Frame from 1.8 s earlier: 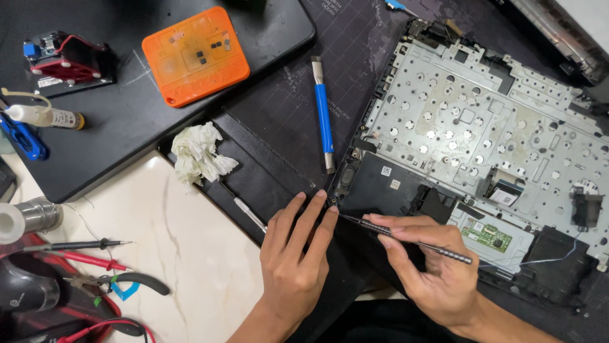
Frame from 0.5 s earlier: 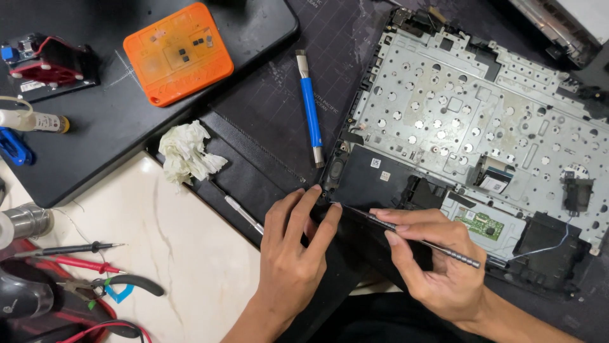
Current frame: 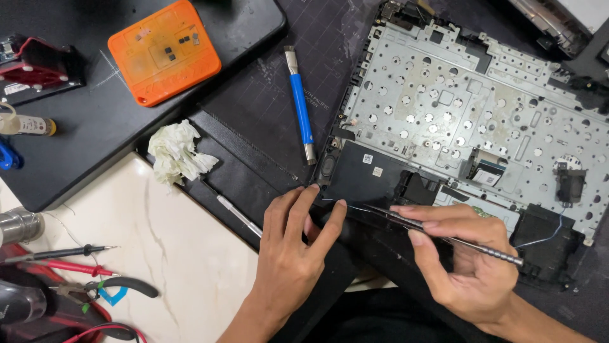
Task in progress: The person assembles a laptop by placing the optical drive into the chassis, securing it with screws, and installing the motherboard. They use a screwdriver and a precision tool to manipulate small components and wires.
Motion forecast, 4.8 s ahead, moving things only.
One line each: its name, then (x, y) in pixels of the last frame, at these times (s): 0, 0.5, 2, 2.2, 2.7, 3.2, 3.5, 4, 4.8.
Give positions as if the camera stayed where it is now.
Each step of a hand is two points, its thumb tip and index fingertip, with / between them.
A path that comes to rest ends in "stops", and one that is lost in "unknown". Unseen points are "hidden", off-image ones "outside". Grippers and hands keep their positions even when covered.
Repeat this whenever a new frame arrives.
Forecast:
metal precision tool: (445, 235) (445, 244) (444, 274) (443, 273) (439, 278) (443, 281) (472, 302) (466, 295) (457, 296)
thin blue and white wire: (360, 209) (371, 213) (384, 220) (385, 220) (394, 224) (404, 236) (430, 240) stops
left hand: (312, 224)/(340, 202) (313, 225)/(344, 204) (341, 241)/(356, 211) (341, 241)/(357, 211) (343, 245)/(362, 214) (354, 251)/(368, 220) (347, 248)/(375, 223) (346, 246)/(376, 225) (363, 256)/(381, 230)
right hand: (413, 235)/(434, 224) (414, 242)/(431, 231) (416, 264)/(438, 257) (417, 260)/(439, 256) (412, 261)/(430, 258) (417, 270)/(434, 268) (442, 288)/(470, 289) (436, 284)/(460, 284) (429, 284)/(451, 284)

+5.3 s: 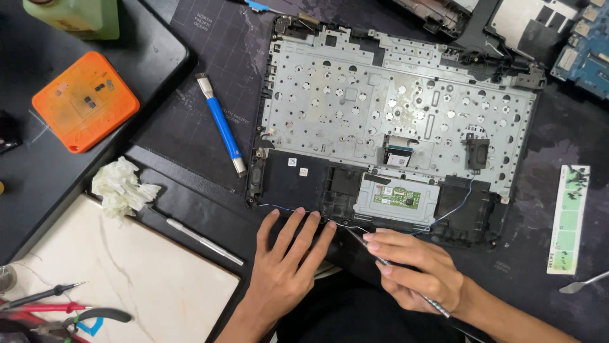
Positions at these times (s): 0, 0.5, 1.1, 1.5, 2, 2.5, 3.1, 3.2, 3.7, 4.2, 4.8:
metal precision tool: (398, 272) (407, 271) (409, 271) (405, 266) (393, 277) (410, 274) (424, 275) (426, 276) (432, 278) (450, 274) (470, 282)
thin blue and white wire: (354, 228) (356, 226) (358, 224) (356, 221) (357, 225) (365, 228) (367, 227) (368, 227) (377, 227) (388, 228) (388, 228)
left hand: (309, 247)/(329, 223) (308, 246)/(331, 223) (308, 247)/(328, 224) (310, 247)/(335, 221) (308, 248)/(341, 226) (312, 247)/(350, 225) (308, 244)/(350, 225) (308, 244)/(349, 226) (330, 252)/(368, 235) (356, 254)/(380, 233) (348, 251)/(376, 232)
right hand: (377, 262)/(389, 262) (385, 261)/(401, 259) (387, 262)/(405, 262) (384, 259)/(398, 254) (378, 265)/(391, 267) (389, 266)/(403, 270) (401, 265)/(416, 264) (403, 266)/(419, 264) (410, 267)/(424, 268) (426, 265)/(440, 267) (447, 268)/(457, 270)

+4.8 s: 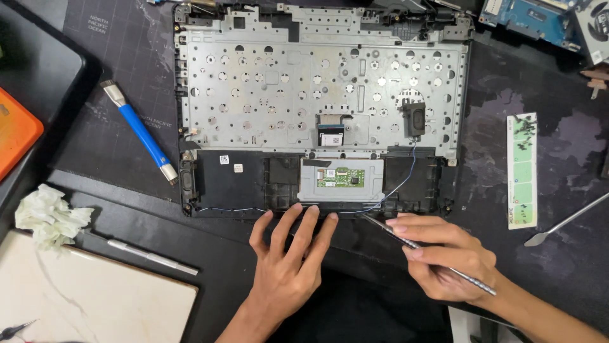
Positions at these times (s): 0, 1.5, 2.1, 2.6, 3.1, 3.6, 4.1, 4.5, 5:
metal precision tool: (428, 254) (525, 182) (508, 189) (511, 187) (486, 229) (512, 180) (482, 289) (436, 270) (433, 266)
small black speaker module: (414, 118) (485, 194) (471, 201) (473, 201) (452, 242) (459, 179) (470, 188) stops
thin blue and white wire: (343, 212) (359, 211) (355, 215) (354, 216) (361, 218) (362, 219) stops
left hand: (308, 242)/(331, 219) (314, 244)/(333, 219) (336, 247)/(343, 218) (338, 246)/(345, 218) (345, 246)/(354, 221) stops
right hand: (406, 243)/(414, 244) (494, 204)/(486, 181) (482, 214)/(475, 194) (483, 212)/(473, 193) (460, 253)/(444, 229) (465, 196)/(477, 160) (447, 273)/(456, 269) (413, 256)/(415, 247) (404, 254)/(414, 254)

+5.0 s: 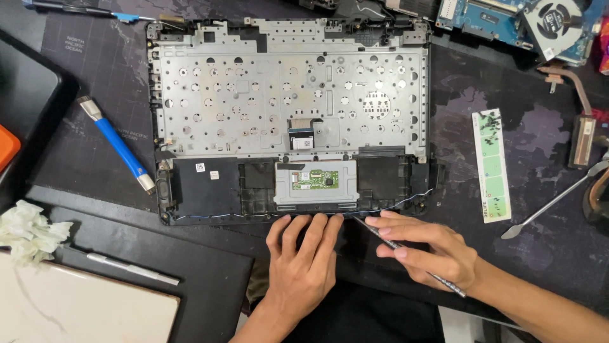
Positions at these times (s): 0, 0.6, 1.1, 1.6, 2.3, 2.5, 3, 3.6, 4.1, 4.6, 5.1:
metal precision tool: (410, 257) (409, 255) (418, 224) (475, 237) (448, 245) (449, 249) (440, 255) (417, 278) (413, 277) (557, 229) (470, 196)
small black speaker module: (438, 176) (438, 176) (438, 176) (438, 176) (438, 176) (438, 176) (438, 176) (438, 176) (438, 176) (438, 176) (444, 193)
thin blue and white wire: (344, 214) (345, 215) (346, 217) (350, 214) (364, 213) (365, 214) (362, 214) (362, 214) (364, 216) (364, 218) (370, 218)
left hand: (329, 242)/(334, 216) (329, 243)/(335, 217) (329, 241)/(338, 218) (338, 243)/(355, 216) (351, 238)/(364, 215) (352, 238)/(364, 216) (351, 241)/(368, 216) (354, 244)/(369, 217) (352, 241)/(376, 220) (349, 241)/(386, 218) (353, 240)/(388, 217)
right hand: (383, 248)/(390, 246) (383, 245)/(391, 244) (390, 230)/(408, 218) (435, 235)/(458, 233) (416, 235)/(437, 233) (416, 238)/(439, 237) (407, 245)/(430, 244) (395, 259)/(416, 274) (401, 259)/(414, 275) (505, 206)/(514, 201) (436, 211)/(451, 179)

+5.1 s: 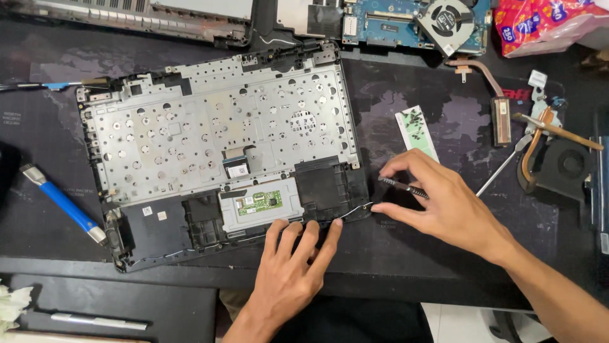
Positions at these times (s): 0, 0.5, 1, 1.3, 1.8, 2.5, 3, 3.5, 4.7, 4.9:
metal precision tool: (404, 187) (428, 193) (419, 197) (413, 197) (411, 198) (382, 188) (385, 184) (390, 174) (393, 170) (395, 169)
small black speaker module: (381, 189) (399, 198) (394, 201) (395, 200) (391, 202) (359, 193) (362, 190) (368, 181) (357, 189) (357, 187)
thin blue and white wire: (322, 225) (324, 223) (319, 222) (320, 221) (285, 234) (284, 236) (280, 236) (280, 239) (275, 238) (275, 237)
left hand: (313, 249)/(336, 221) (318, 250)/(336, 220) (329, 250)/(336, 220) (338, 249)/(344, 219) (337, 245)/(355, 216) (342, 248)/(355, 217) (341, 247)/(354, 216) (341, 247)/(355, 212) (338, 243)/(356, 209) (337, 241)/(359, 211)
right hand: (379, 207)/(385, 175) (395, 216)/(395, 196) (395, 214)/(394, 188) (394, 213)/(385, 189) (392, 213)/(381, 190) (363, 202)/(351, 181) (368, 200)/(362, 178) (372, 195)/(364, 164) (365, 195)/(367, 177) (365, 192)/(365, 178)

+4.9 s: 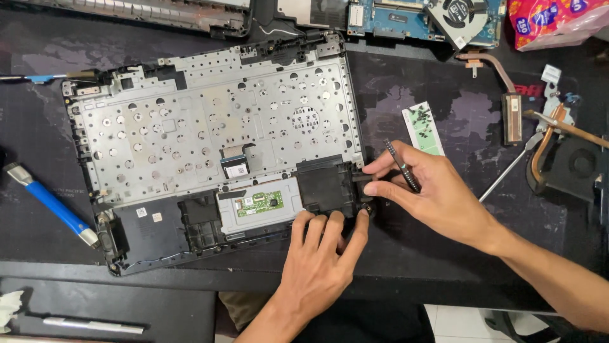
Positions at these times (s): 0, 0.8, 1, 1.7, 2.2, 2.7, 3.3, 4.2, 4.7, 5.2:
metal precision tool: (402, 167) (402, 166) (401, 165) (488, 104) (481, 123) (451, 130) stops
small black speaker module: (363, 185) (363, 182) (361, 182) hidden hidden hidden (354, 204) stops
thin blue and white wire: (276, 235) (261, 237) stops
black screwdriver with blue cap: (17, 78) (17, 78) (17, 78) (17, 78) (17, 78) (17, 78) (17, 78) outside (73, 51) outside
left hand: (341, 240)/(364, 210) (345, 236)/(362, 205) (354, 237)/(361, 208) (369, 222)/(379, 184) (361, 222)/(377, 185) (344, 231)/(379, 186) (24, 203)/outside outside (12, 159)/(24, 165) outside
right hand: (370, 190)/(371, 175) (368, 185)/(366, 164) (367, 187)/(373, 167) (478, 115)/(473, 89) (471, 135)/(481, 114) (441, 158)/(443, 146) (35, 124)/(24, 106) outside outside (124, 177)/(100, 136)

